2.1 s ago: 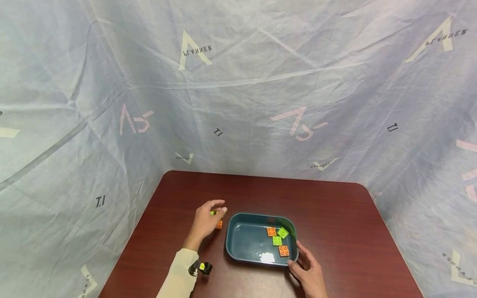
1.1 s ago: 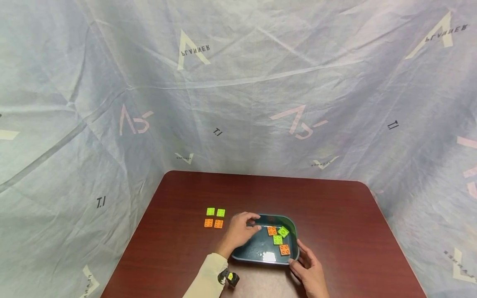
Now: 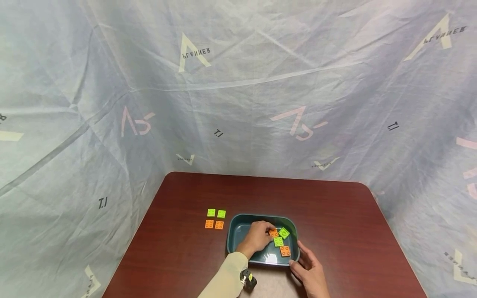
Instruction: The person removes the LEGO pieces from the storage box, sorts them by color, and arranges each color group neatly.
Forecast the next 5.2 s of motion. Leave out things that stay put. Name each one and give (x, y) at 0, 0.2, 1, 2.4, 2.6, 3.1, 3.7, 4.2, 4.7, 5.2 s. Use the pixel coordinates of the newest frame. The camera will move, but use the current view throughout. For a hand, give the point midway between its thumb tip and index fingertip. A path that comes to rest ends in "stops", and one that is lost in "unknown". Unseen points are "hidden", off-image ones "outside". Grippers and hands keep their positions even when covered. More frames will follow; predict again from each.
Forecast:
orange LEGO brick: (274, 233) (274, 235) (272, 235) (257, 219) (256, 218) (243, 212) (224, 210) (210, 212) (201, 217) (200, 221)
left hand: (275, 233) (275, 234) (274, 237) (259, 221) (257, 220) (243, 214) (224, 209) (208, 212) (200, 217) (199, 221)

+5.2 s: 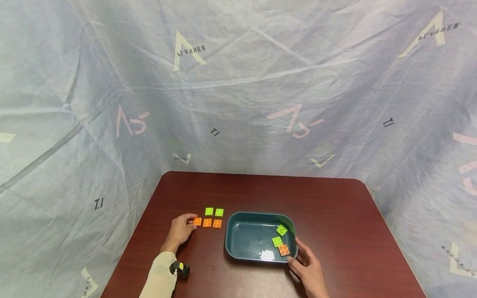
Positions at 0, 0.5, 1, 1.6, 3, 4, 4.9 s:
left hand: (196, 221) (196, 222) (195, 218) (207, 210) (270, 230) (281, 242) (278, 242)

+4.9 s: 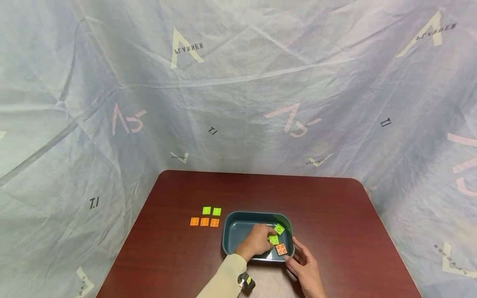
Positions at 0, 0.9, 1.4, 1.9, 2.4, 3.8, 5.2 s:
lime green LEGO brick: (274, 240) (274, 234) (264, 229) (254, 224) (238, 217) (199, 208) (197, 211)
left hand: (275, 241) (275, 235) (266, 231) (254, 225) (239, 219) (197, 209) (195, 210)

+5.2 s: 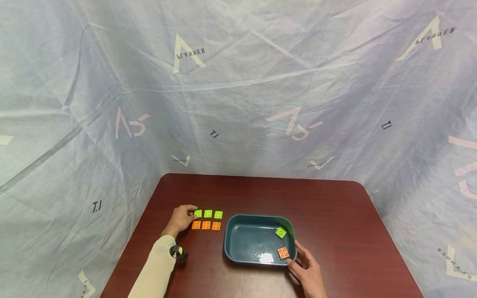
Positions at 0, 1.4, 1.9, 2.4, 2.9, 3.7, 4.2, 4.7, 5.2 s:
orange LEGO brick: (283, 253) (283, 253) (283, 253) (283, 253) (283, 253) (284, 253) (282, 250) (280, 247) (280, 239)
left hand: (196, 213) (228, 214) (257, 228) (280, 246) (284, 254) (287, 256) (284, 253) (283, 249) (281, 241)

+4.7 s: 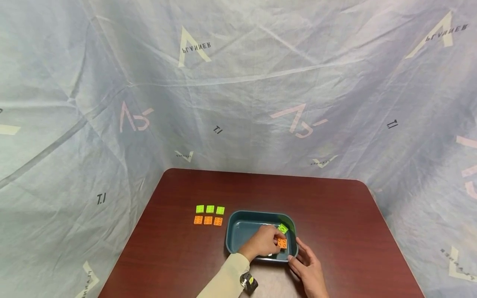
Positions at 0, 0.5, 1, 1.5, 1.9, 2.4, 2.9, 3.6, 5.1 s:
orange LEGO brick: (282, 243) (281, 235) (271, 227) (253, 218) (236, 214) (215, 215) (197, 216) (188, 219) hidden
left hand: (284, 245) (283, 238) (273, 230) (254, 219) (235, 215) (214, 215) (195, 214) (187, 218) (194, 209)

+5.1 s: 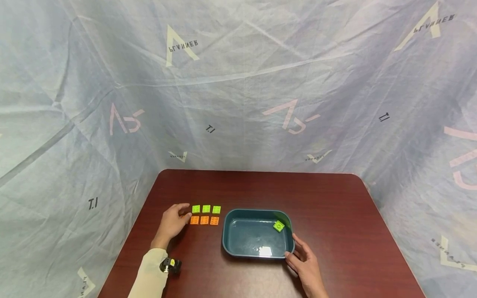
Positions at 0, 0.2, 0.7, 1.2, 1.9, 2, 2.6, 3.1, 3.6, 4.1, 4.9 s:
left hand: (190, 209) (196, 207) (216, 206) (242, 209) (273, 216) (275, 217) (285, 224) (284, 227) (282, 229) (282, 230) (275, 226)

